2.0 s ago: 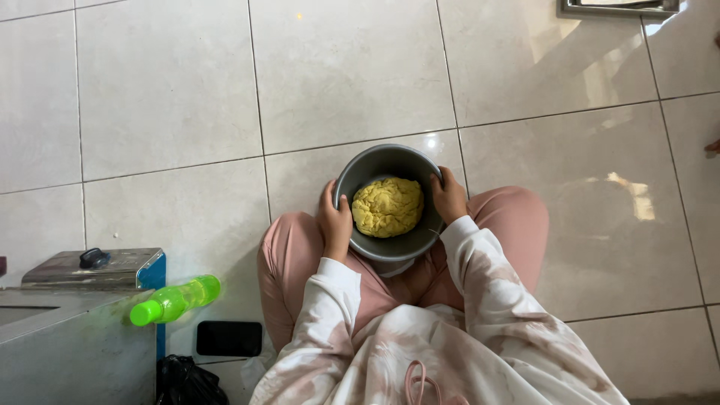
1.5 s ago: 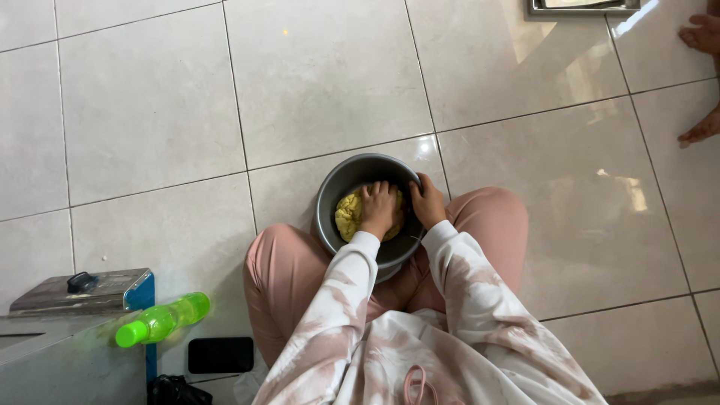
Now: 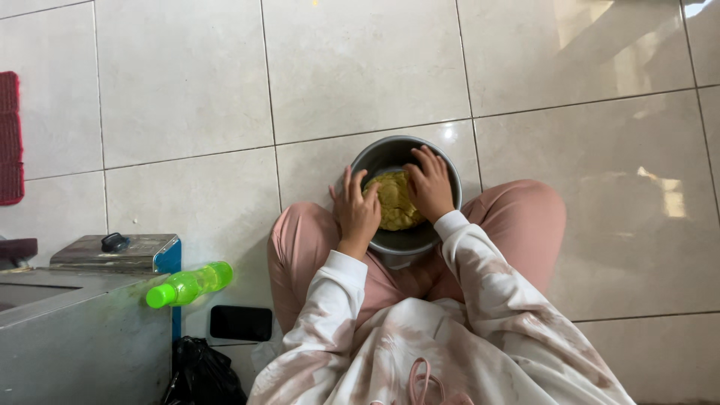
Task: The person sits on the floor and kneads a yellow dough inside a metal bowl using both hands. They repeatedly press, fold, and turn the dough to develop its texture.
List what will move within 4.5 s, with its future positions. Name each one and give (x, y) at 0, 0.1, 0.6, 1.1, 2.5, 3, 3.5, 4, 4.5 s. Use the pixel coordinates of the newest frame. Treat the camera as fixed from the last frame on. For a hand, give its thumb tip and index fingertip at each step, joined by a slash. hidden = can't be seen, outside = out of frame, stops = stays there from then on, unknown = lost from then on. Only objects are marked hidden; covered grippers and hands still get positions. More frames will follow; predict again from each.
left hand: (373, 193)/(377, 187) (358, 194)/(366, 182) (347, 194)/(354, 173) (347, 194)/(351, 171) (425, 203)/(425, 184) (426, 202)/(426, 175) (419, 203)/(425, 190) (421, 198)/(429, 176) (362, 186)/(366, 185)
right hand: (411, 179)/(406, 167) (388, 184)/(384, 175) (368, 206)/(374, 194) (360, 195)/(365, 185) (442, 175)/(444, 153) (443, 176)/(445, 153) (443, 175)/(444, 152) (443, 176)/(445, 153) (378, 193)/(371, 175)

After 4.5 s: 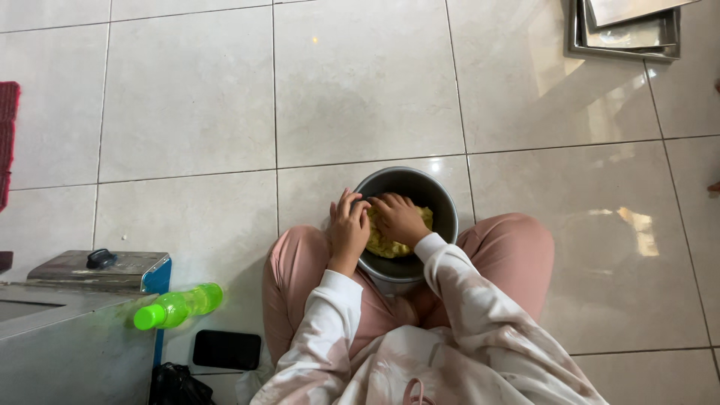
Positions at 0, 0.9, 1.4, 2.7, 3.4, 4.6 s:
left hand: (364, 211)/(368, 210) (350, 210)/(361, 210) (350, 209)/(359, 208) (363, 217)/(366, 209) (358, 215)/(366, 205) (351, 219)/(362, 204)
right hand: (377, 218)/(372, 201) (365, 215)/(368, 207) (367, 231)/(371, 227) (368, 207)/(374, 205) (369, 214)/(372, 202) (391, 214)/(398, 199)

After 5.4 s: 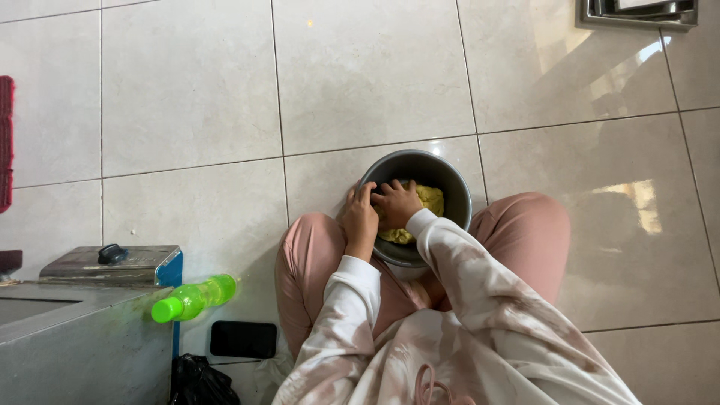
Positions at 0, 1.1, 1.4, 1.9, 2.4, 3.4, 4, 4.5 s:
left hand: (364, 201)/(375, 186) (442, 200)/(416, 191) (443, 214)/(428, 202) (442, 198)/(438, 192) (422, 220)/(429, 215) (409, 205)/(419, 196) (362, 204)/(373, 189) (362, 204)/(373, 188)
right hand: (377, 226)/(375, 199) (456, 190)/(457, 166) (456, 189)/(457, 166) (455, 189)/(458, 166) (454, 189)/(456, 167) (454, 187)/(449, 167) (379, 217)/(389, 201) (388, 221)/(384, 209)

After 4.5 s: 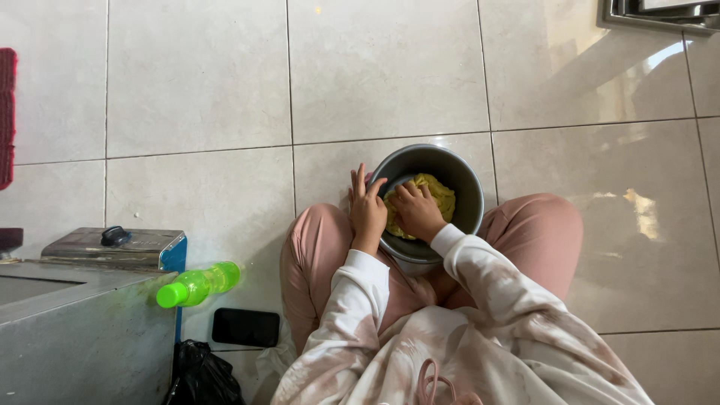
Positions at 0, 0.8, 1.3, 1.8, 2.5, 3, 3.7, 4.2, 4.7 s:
yellow dough: (420, 206) (421, 206) (421, 204) (414, 211) (413, 182) (422, 210) stops
left hand: (374, 196)/(386, 180) (374, 193)/(388, 177) (373, 191)/(386, 177) (373, 195)/(385, 180) (376, 199)/(382, 180) (377, 198)/(386, 177) (377, 198)/(386, 180) (403, 211)/(409, 205) (404, 206)/(413, 200)
right hand: (399, 214)/(396, 202) (406, 213)/(402, 187) (399, 206)/(391, 198) (411, 207)/(401, 185) (433, 198)/(429, 176) (426, 247)/(416, 234) (412, 227)/(412, 223) (442, 220)/(434, 212) (448, 205)/(437, 206)

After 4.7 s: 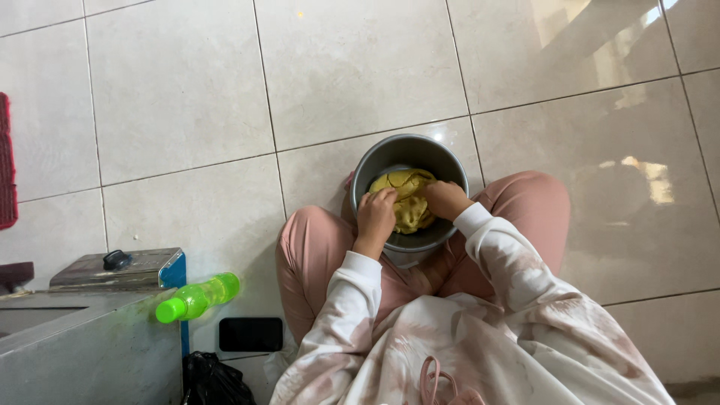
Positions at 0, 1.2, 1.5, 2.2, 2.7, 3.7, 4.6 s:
left hand: (388, 202)/(397, 195) (356, 191)/(364, 173) (353, 191)/(362, 172) (426, 175)/(414, 171) (420, 207)/(430, 188) (432, 201)/(428, 190) (428, 202)/(433, 193)
right hand: (433, 196)/(424, 198) (378, 191)/(380, 177) (377, 198)/(372, 188) (450, 176)/(455, 159) (451, 177)/(453, 163) (448, 179)/(449, 164) (447, 170)/(452, 154)

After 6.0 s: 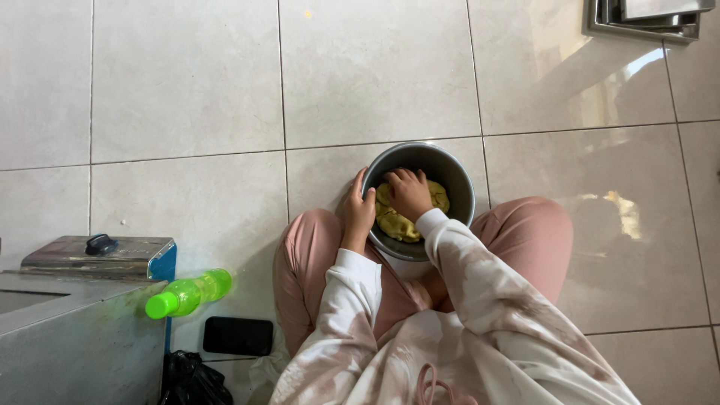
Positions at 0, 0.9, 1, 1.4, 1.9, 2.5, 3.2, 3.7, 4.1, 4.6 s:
left hand: (372, 186)/(366, 165) (367, 186)/(364, 168) (368, 186)/(353, 162) (443, 191)/(447, 179) (446, 214)/(444, 195) (447, 188)/(439, 183) (448, 230)/(444, 211) (428, 194)/(432, 182) (365, 193)/(371, 173) (365, 195)/(375, 177)
right hand: (388, 190)/(388, 179) (379, 216)/(373, 197) (378, 207)/(371, 195) (458, 188)/(474, 163) (462, 188)/(467, 164) (462, 189)/(468, 164) (464, 188)/(469, 166) (462, 189)/(463, 162) (389, 212)/(387, 182) (402, 215)/(392, 186)

